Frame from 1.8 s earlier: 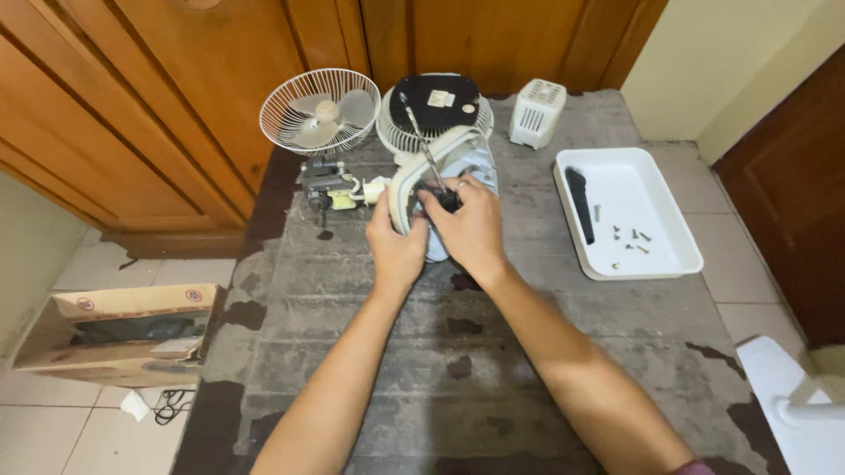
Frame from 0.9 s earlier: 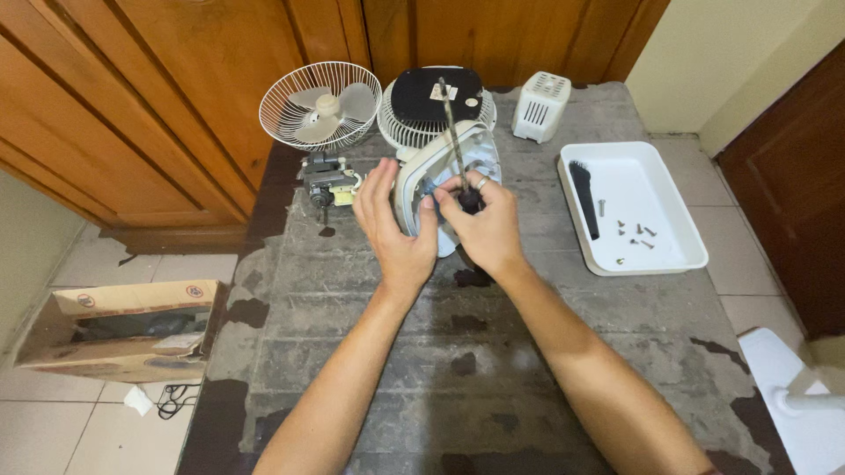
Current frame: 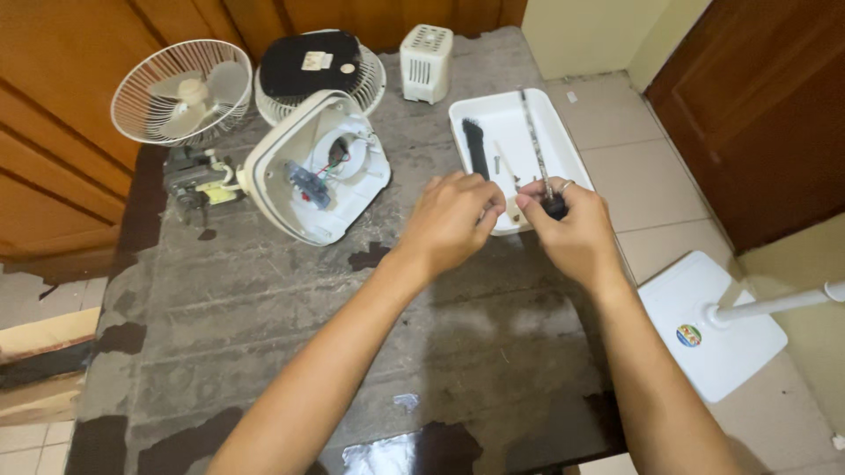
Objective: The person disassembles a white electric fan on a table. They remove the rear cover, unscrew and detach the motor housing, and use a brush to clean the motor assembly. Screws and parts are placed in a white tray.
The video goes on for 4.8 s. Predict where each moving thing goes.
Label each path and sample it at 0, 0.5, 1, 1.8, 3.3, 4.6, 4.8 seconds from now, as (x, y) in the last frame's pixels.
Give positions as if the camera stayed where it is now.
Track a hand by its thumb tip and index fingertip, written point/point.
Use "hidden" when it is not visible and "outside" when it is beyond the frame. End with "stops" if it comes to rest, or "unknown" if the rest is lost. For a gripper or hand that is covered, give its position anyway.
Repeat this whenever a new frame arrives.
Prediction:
white fan base with neck: (314, 168) (314, 168) (314, 168) (302, 162) (308, 162) (298, 193) (300, 176)
red and black screwdriver: (545, 178) (542, 185) (536, 183) (293, 179) (358, 153) (276, 169) (224, 191)
small metal screw: (451, 203) (476, 211) (497, 219) stops
left hand: (493, 214)/(491, 211) (505, 210)/(499, 211) (476, 204)/(477, 202) (282, 210)/(219, 163) (323, 221)/(267, 174) (262, 198)/(231, 158) (255, 200)/(239, 169)
right hand: (523, 199)/(525, 197) (526, 206)/(535, 204) (523, 202)/(530, 199) (296, 198)/(313, 175) (352, 163)/(356, 149) (288, 206)/(312, 127) (265, 262)/(275, 163)

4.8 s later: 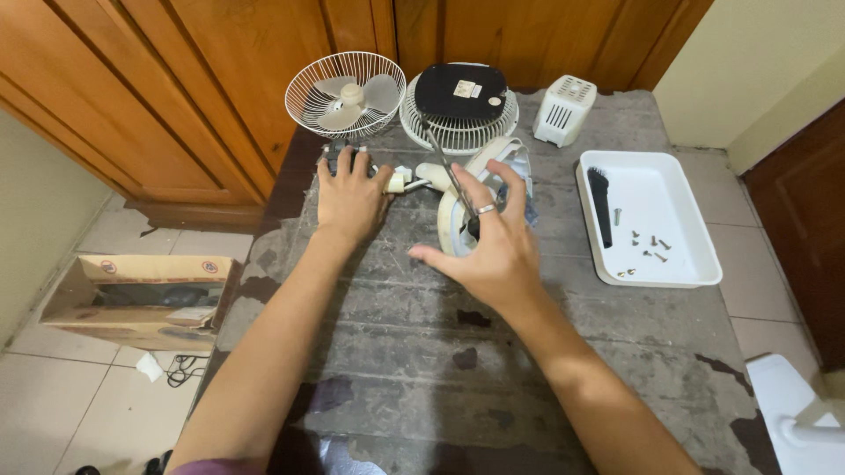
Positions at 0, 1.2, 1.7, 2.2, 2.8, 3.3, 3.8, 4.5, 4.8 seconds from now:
white fan base with neck: (473, 191) (402, 161) (396, 155) (402, 161) (354, 176) (347, 196) stops
fan motor assembly: (343, 166) (382, 285) (408, 281) (406, 286) (411, 290) (457, 282) (443, 266) (443, 279) (443, 279)
red and black screwdriver: (461, 195) (433, 176) (428, 206) (508, 211) (509, 219) (509, 219) (581, 216) (709, 230) (699, 226)
black cleaning brush: (601, 206) (601, 206) (601, 206) (601, 206) (601, 206) (601, 206) (601, 206) (610, 185) (613, 189)
left hand: (391, 197)/(387, 167) (395, 237)/(358, 245) (405, 232)/(387, 243) (371, 213)/(348, 194) (356, 240)/(312, 235) (379, 267)/(327, 288) (551, 258)/(528, 245) (618, 238)/(617, 233) (619, 245)/(620, 237)
right hand: (418, 259)/(461, 175) (435, 202)/(431, 153) (435, 211)/(429, 157) (507, 223)/(521, 197) (393, 341)/(401, 269) (492, 275)/(495, 232) (592, 243)/(594, 222) (712, 256)/(721, 245) (690, 253)/(704, 239)

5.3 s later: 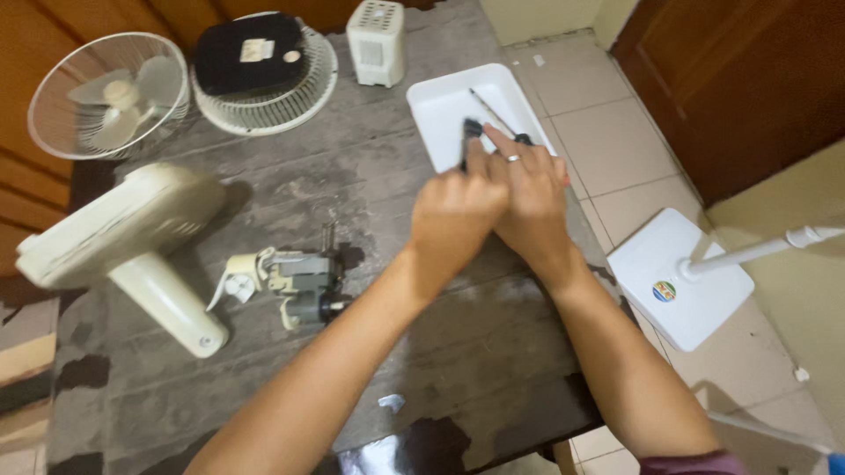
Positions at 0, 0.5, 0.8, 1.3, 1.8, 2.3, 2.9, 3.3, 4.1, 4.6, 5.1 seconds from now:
fan motor assembly: (298, 284) (298, 284) (312, 279) (317, 265) (325, 238) (328, 233) (324, 227) (325, 228) (329, 223) (322, 228) (324, 229)
black cleaning brush: (470, 142) (462, 189) (373, 229) (290, 244) (310, 217) (337, 203) (318, 182) (319, 183) (342, 189) (351, 244) (361, 238)
left hand: (481, 174)/(479, 170) (407, 268)/(417, 231) (242, 278)/(240, 254) (266, 280)/(245, 262) (279, 246)/(256, 232) (291, 260)/(253, 223) (288, 267)/(252, 228) (288, 266)/(256, 228) (291, 248)/(258, 220) (289, 257)/(257, 225) (291, 256)/(258, 227)
right hand: (480, 185)/(485, 151) (449, 201)/(453, 169) (370, 258)/(365, 212) (306, 316)/(290, 233) (333, 270)/(307, 213) (343, 251)/(340, 198) (319, 264)/(320, 173) (325, 259)/(320, 169) (347, 230)/(347, 183) (353, 251)/(359, 222) (368, 249)/(383, 223)

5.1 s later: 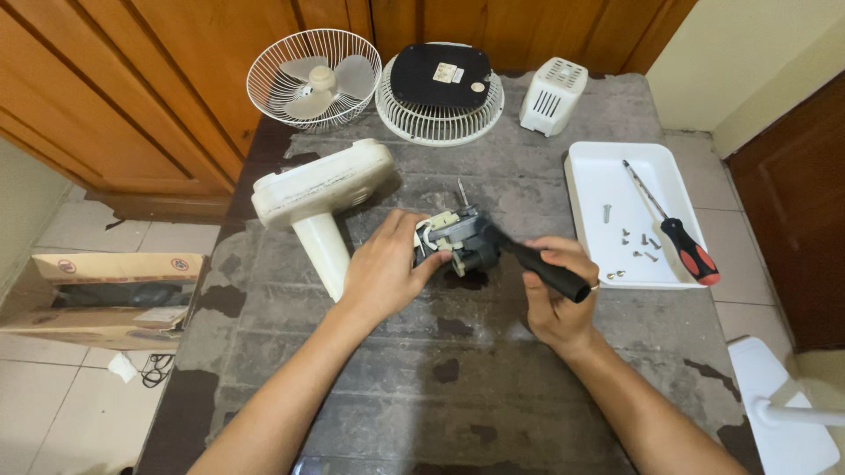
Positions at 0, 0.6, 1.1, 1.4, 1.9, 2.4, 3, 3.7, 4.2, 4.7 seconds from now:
black cleaning brush: (532, 261) (529, 259) (523, 261) (520, 258) (518, 259) (514, 260) (494, 271) (480, 277) stops
right hand: (523, 272)/(549, 254) (520, 270)/(546, 251) (513, 274)/(539, 252) (511, 273)/(538, 252) (510, 275)/(534, 252) (508, 277)/(532, 254) (487, 287)/(510, 268) (472, 293)/(493, 276) stops

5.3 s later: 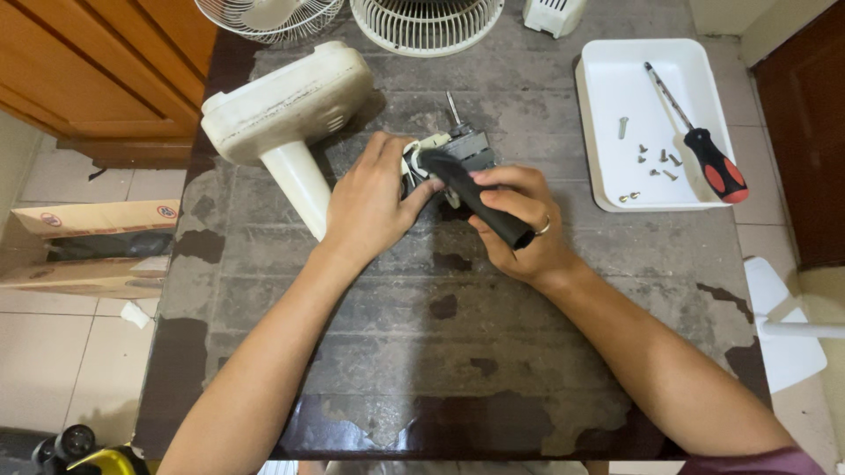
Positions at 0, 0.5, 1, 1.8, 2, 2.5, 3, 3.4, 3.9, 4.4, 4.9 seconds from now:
fan motor assembly: (452, 161) (452, 162) (458, 177) (455, 181) (457, 177) (450, 172) stops
black cleaning brush: (477, 199) (481, 200) (509, 187) (482, 127) (482, 132) (476, 128) (470, 130) (461, 131) (463, 131) (488, 150) (489, 155)
left hand: (438, 187)/(412, 147) (434, 188)/(412, 144) (445, 203)/(410, 167) (426, 211)/(401, 162) (419, 204)/(403, 161) (413, 197)/(399, 182) (412, 192)/(404, 182) (412, 194)/(404, 178) (413, 194)/(403, 180) (412, 197)/(404, 179) (419, 202)/(398, 158)
right hand: (466, 216)/(489, 197) (475, 214)/(499, 194) (507, 201)/(531, 172) (483, 141)/(495, 96) (483, 141)/(499, 93) (477, 141)/(500, 89) (473, 142)/(492, 68) (471, 137)/(480, 64) (469, 142)/(479, 79) (478, 163)/(490, 134) (472, 169)/(469, 137)

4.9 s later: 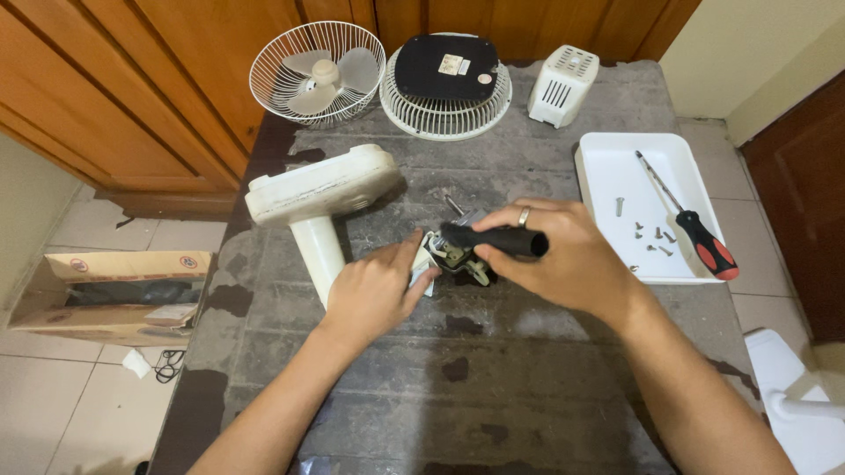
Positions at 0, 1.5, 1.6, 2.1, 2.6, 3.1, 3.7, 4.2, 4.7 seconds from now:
fan motor assembly: (459, 251) (479, 258) stops
black cleaning brush: (495, 239) (507, 297) (504, 299) (496, 294) (493, 290) (490, 292) (494, 300) (504, 300) (513, 303)
left hand: (431, 273)/(414, 233) (423, 268)/(437, 232) stops
right hand: (480, 250)/(478, 223) (493, 304)/(506, 279) (492, 304)/(505, 277) (481, 300)/(494, 276) (476, 298)/(491, 274) (474, 300)/(488, 276) (482, 306)/(492, 284) (489, 306)/(500, 286) (497, 308)/(511, 293)

